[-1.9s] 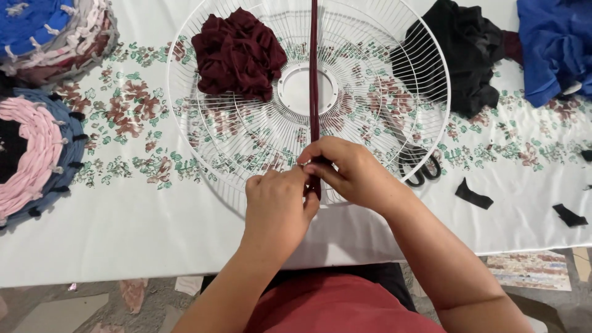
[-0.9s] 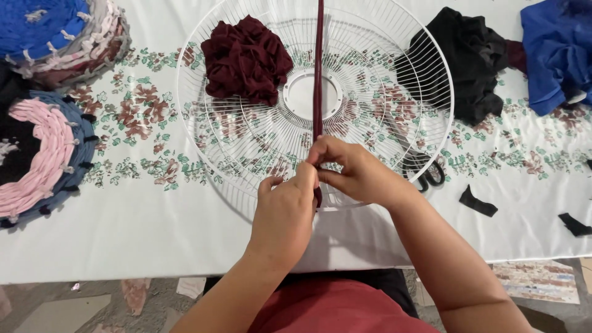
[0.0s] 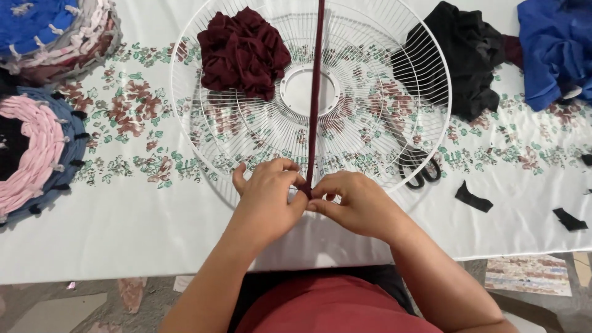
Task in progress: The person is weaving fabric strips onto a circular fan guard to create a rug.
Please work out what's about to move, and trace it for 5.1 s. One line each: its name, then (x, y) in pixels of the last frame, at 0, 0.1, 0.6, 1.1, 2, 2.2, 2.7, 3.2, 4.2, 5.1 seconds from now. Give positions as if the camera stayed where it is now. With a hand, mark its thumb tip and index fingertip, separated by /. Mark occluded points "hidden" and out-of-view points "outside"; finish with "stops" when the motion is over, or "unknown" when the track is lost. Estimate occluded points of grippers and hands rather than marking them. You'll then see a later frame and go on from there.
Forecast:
left hand: (300, 195)/(303, 194) (301, 195)/(300, 192) (309, 194)/(307, 202) (329, 169)/(317, 134) (317, 138)/(311, 148) (315, 116)/(315, 128) (315, 117)/(303, 155) (312, 153)/(308, 160) (315, 161)/(302, 167) (270, 90)/(265, 92)
right hand: (312, 206)/(316, 206) (314, 201)/(316, 205) (318, 215)/(325, 192) (323, 198)/(331, 203) (328, 203)/(326, 201) (329, 210)/(326, 205) (333, 204)/(326, 201) (304, 214)/(301, 202) (310, 225)/(309, 225) (345, 188)/(346, 189)

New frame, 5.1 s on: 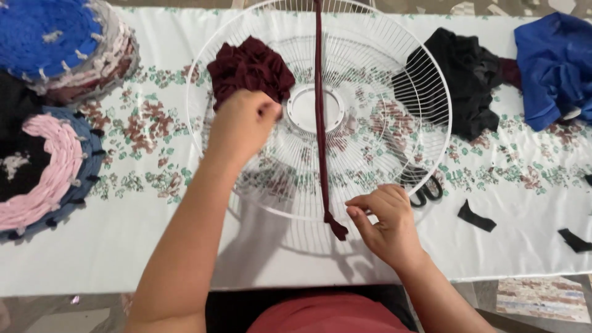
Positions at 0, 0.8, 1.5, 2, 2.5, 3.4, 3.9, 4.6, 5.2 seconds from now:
long maroon fabric strip: hidden hidden (305, 138) (316, 135) (328, 116) (310, 134) (357, 128) (343, 157) (323, 140)
bundle of maroon fabric strips: (250, 72) (249, 86) (248, 88) (257, 116) stops
left hand: (277, 111)/(272, 113) (241, 114)/(237, 107) (306, 145)/(307, 114) (316, 145)/(324, 124) (260, 119)/(263, 127) (254, 118)/(262, 133) (295, 158)/(291, 166) (346, 152)/(345, 158) (246, 128)/(251, 136)
right hand: (347, 205)/(349, 206) (376, 175)/(380, 175) (315, 150)/(315, 147) (317, 158)/(308, 161) (392, 111)/(392, 135) (374, 132)/(370, 148) (453, 102)/(421, 130) (349, 144)/(328, 155) (426, 109)/(423, 120)

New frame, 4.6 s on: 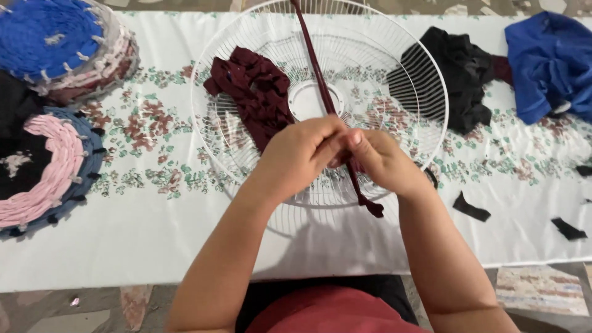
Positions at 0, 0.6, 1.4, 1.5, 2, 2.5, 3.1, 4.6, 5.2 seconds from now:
white wire fan guard: (315, 105) (315, 105) (315, 105) (315, 105) (315, 105) (315, 105) (315, 105) (315, 101) (317, 91)
knotted maroon fabric strip: (327, 103) (327, 103) (327, 103) (327, 103) (327, 103) (327, 103) (327, 103) (326, 100) (336, 76)
long maroon fabric strip: (344, 148) (325, 133) (329, 123) (323, 115) (285, 116) (297, 129) (292, 115) (271, 150) (274, 143)
bundle of maroon fabric strips: (258, 100) (258, 100) (258, 100) (258, 100) (258, 100) (258, 100) (258, 100) (258, 100) (299, 120)
left hand: (348, 141)/(347, 148) (249, 122)/(253, 130) (177, 124)/(181, 135) (170, 112)/(179, 129) (263, 113)/(283, 112) (209, 101)/(227, 106) (211, 81)/(227, 77) (237, 99)/(242, 96) (229, 104)/(202, 69)
right hand: (351, 135)/(329, 148) (424, 101)/(422, 112) (546, 98)/(531, 112) (538, 98)/(524, 109) (301, 178)/(305, 124) (361, 143)/(353, 145) (349, 122)/(348, 129) (308, 211)/(307, 187) (378, 182)/(370, 176)

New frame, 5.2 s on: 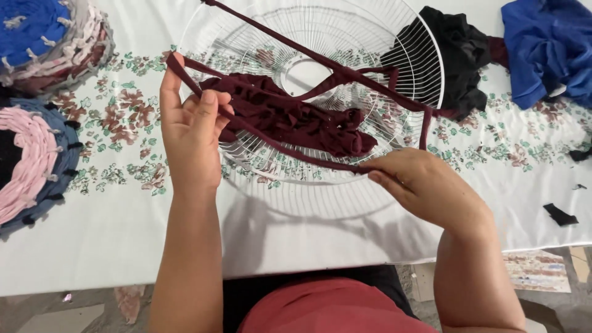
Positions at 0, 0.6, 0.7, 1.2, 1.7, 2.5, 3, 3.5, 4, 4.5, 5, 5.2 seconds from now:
long maroon fabric strip: (264, 137) (278, 169) (305, 169) (336, 165) (375, 140) (324, 187) (344, 194) (339, 184) (349, 182) (349, 169) (346, 169) (246, 135)
bundle of maroon fabric strips: (289, 115) (287, 116) (289, 115) (277, 118) stops
left hand: (213, 96)/(181, 57) (238, 113)/(211, 100) (291, 135)/(260, 107) (336, 172)/(332, 172) (253, 88)/(209, 61) (257, 104)/(246, 83) (329, 148)/(314, 172) (316, 175)/(286, 181) (343, 174)/(359, 150) (334, 160)/(327, 168) (344, 192)/(360, 192) (157, 114)/(172, 96)
right hand: (373, 176)/(366, 170) (363, 179)/(347, 177) (348, 182)/(335, 184) (348, 168)/(341, 167) (415, 128)/(406, 119) (384, 152)/(370, 149) (363, 153)/(362, 157) (362, 171)/(363, 186) (358, 180)/(356, 187) (366, 154)/(362, 162) (325, 217)/(319, 199) (329, 205)/(315, 203)

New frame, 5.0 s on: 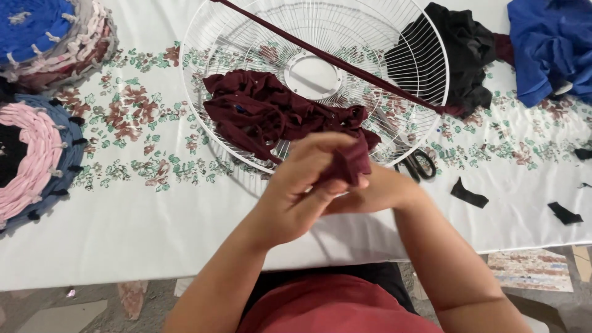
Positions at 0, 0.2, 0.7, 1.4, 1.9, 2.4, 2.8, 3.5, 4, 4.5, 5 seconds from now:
white wire fan guard: (313, 76) (313, 76) (313, 76) (311, 77) (312, 59) (321, 65) (321, 65) (321, 63) (318, 64) (322, 53) (326, 42)
knotted maroon fabric strip: (327, 57) (327, 57) (327, 57) (327, 57) (312, 43) (318, 43) (318, 43) (318, 44) (331, 42) (322, 31) (321, 35)
long maroon fabric strip: (350, 165) (250, 130) (296, 57) (318, 76) (328, 76) (332, 71) (337, 69) (330, 79) (318, 82) (330, 70) (326, 76)
bundle of maroon fabric strips: (279, 113) (279, 113) (279, 113) (237, 73) (271, 99) (264, 93) (246, 77) (231, 74) stops
left hand: (348, 187)/(364, 187) (163, 107)/(177, 89) (267, 100)/(259, 99) (277, 118)/(280, 111) (330, 174)/(333, 160) (332, 121)/(326, 95) (239, 77)/(239, 81) (336, 126)/(327, 164) (316, 23)/(330, 29) outside/(341, 9) (319, 20)/(317, 23)
right hand: (328, 213)/(322, 195) (332, 201)/(318, 198) (328, 51)/(344, 18) (281, 161)/(291, 150) (370, 171)/(349, 164) (363, 142)/(362, 130) (362, 141)/(355, 126) (337, 174)/(328, 166) (334, 166)/(329, 158) (337, 175)/(326, 167) (334, 174)/(328, 169)

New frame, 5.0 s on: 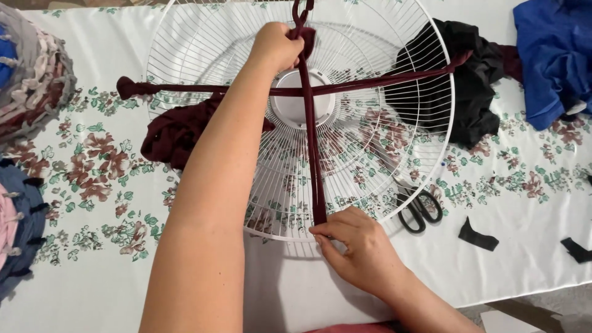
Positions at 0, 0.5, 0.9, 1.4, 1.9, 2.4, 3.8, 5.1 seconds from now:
white wire fan guard: (304, 98) (305, 107) (300, 115) (293, 113) (294, 112) (299, 118) (301, 115) (296, 123)
knotted maroon fabric strip: (298, 92) (300, 88) (296, 93) (290, 98) (291, 102) (296, 99) (294, 97) (290, 107)
long maroon fabric strip: (309, 116) (307, 118) (306, 130) (304, 137) (303, 139) (306, 138) (306, 140) (302, 142)
left hand: (299, 43)/(297, 45) (303, 40)/(295, 42) (308, 217)/(309, 206) (308, 243)/(304, 245) (310, 243)/(310, 242) (303, 238)/(312, 234) (309, 216)/(313, 214) (322, 229)/(311, 242)
right hand: (322, 240)/(315, 233) (323, 227)/(318, 209) (335, 220)/(318, 210) (325, 231)/(320, 219) (330, 247)/(315, 215) (328, 254)/(332, 260) (341, 274)/(340, 277) (326, 238)/(330, 240)

